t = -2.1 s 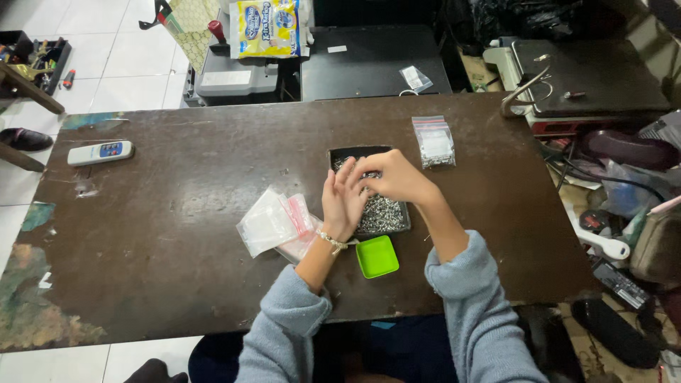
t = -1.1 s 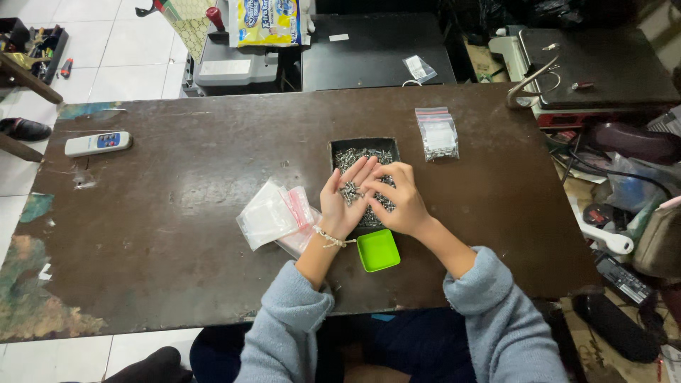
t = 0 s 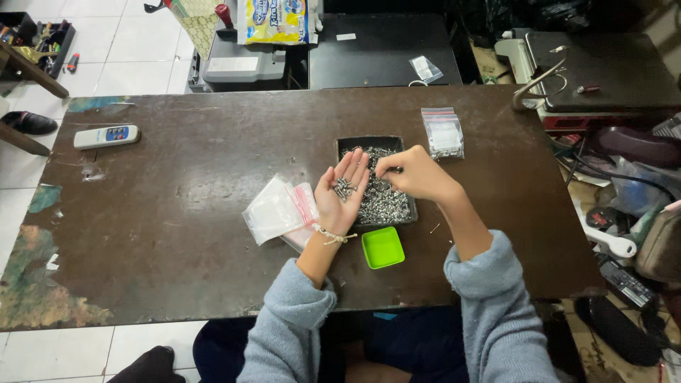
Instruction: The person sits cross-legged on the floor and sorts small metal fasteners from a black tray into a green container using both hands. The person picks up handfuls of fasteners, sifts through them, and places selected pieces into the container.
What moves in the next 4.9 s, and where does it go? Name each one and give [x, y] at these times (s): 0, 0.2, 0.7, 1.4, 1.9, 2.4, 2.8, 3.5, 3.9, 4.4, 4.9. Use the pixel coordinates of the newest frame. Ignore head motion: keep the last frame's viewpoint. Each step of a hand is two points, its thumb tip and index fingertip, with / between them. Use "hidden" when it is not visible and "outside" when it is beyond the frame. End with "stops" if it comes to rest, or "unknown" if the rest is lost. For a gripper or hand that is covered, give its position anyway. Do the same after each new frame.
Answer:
handful of small metal fasteners: [343, 188] [350, 192] [356, 194] [366, 204] [351, 194] [364, 202] stops
long dark screw: hidden hidden hidden hidden [386, 226] [379, 241] stops
left hand: [333, 167]/[351, 152] [342, 168]/[360, 155] [347, 174]/[357, 172] [366, 181]/[386, 178] [343, 171]/[360, 165] [361, 178]/[378, 173] [364, 181]/[382, 178] stops
right hand: [384, 178]/[376, 179] [362, 185]/[353, 186] [362, 181]/[350, 184] [374, 200]/[378, 197] [391, 222]/[395, 228] [389, 203]/[384, 199] [385, 214]/[382, 215] [380, 214]/[381, 213] [386, 228]/[390, 228] [382, 208]/[379, 205] [383, 217]/[385, 214]

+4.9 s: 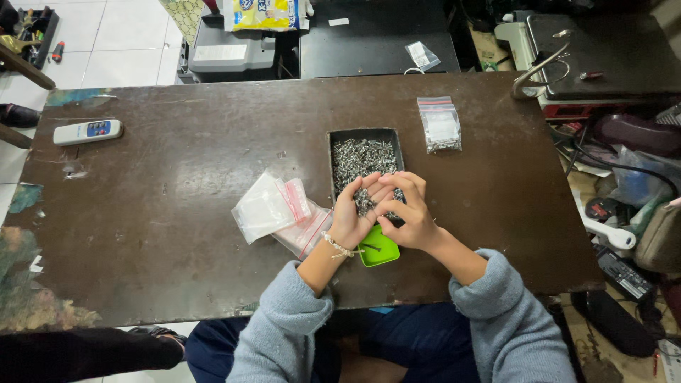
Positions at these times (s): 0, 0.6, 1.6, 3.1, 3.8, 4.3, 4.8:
handful of small metal fasteners: [363, 201] [363, 201] [362, 201] [342, 191] [353, 196] [356, 198] [357, 200]
left hand: [359, 178]/[378, 174] [360, 177]/[379, 173] [360, 177]/[380, 173] [334, 168]/[350, 160] [346, 171]/[366, 166] [352, 173]/[374, 168] [354, 174]/[375, 169]

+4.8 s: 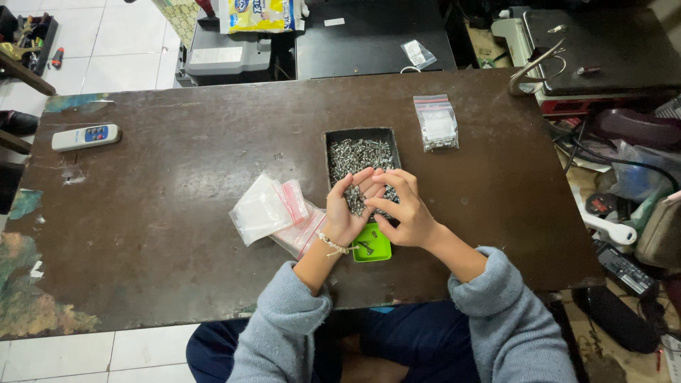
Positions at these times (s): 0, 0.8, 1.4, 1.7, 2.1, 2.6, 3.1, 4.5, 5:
right hand: [376, 214]/[369, 204] [369, 212]/[371, 210] [375, 220]/[370, 216] [375, 212]/[362, 207] [371, 206]/[367, 205] [375, 216]/[375, 215] [371, 231]/[375, 227] [373, 203]/[375, 200] [380, 207]/[387, 211]

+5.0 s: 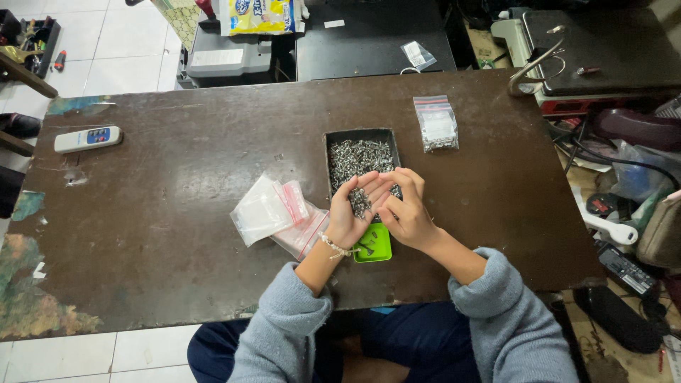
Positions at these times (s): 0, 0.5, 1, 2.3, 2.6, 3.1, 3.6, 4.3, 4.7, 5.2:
right hand: [379, 208]/[387, 212] [366, 228]/[369, 221] [369, 209]/[367, 202] [388, 216]/[389, 216] [374, 219]/[379, 219] [371, 222]/[370, 218] [371, 208]/[368, 204] [374, 209]/[375, 206] [365, 227]/[373, 224] [374, 209]/[369, 202]

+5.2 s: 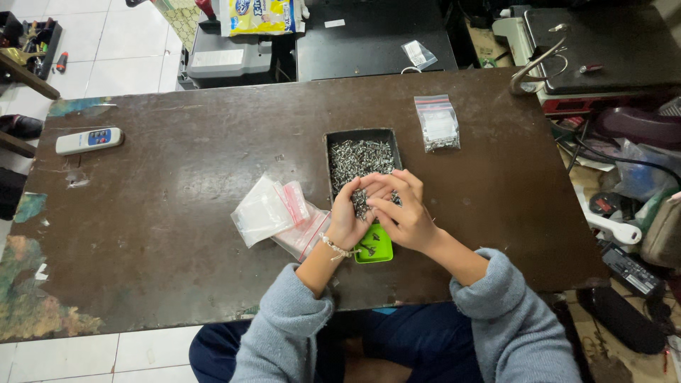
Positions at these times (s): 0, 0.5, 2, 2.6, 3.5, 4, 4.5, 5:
right hand: [376, 210]/[370, 202] [374, 205]/[373, 200] [382, 225]/[389, 225] [376, 217]/[370, 212] [371, 210]/[367, 199] [373, 207]/[374, 205] [381, 205]/[380, 203] [377, 222]/[378, 220]

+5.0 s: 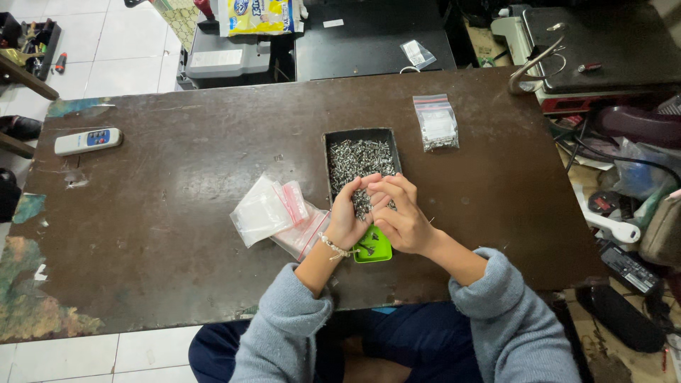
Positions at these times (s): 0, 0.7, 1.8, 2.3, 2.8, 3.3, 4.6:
right hand: [375, 222]/[377, 220] [368, 211]/[368, 208] [372, 219]/[379, 220] [371, 221]/[370, 218] [365, 220]/[360, 215] [364, 218]/[364, 217] [365, 217]/[363, 221]

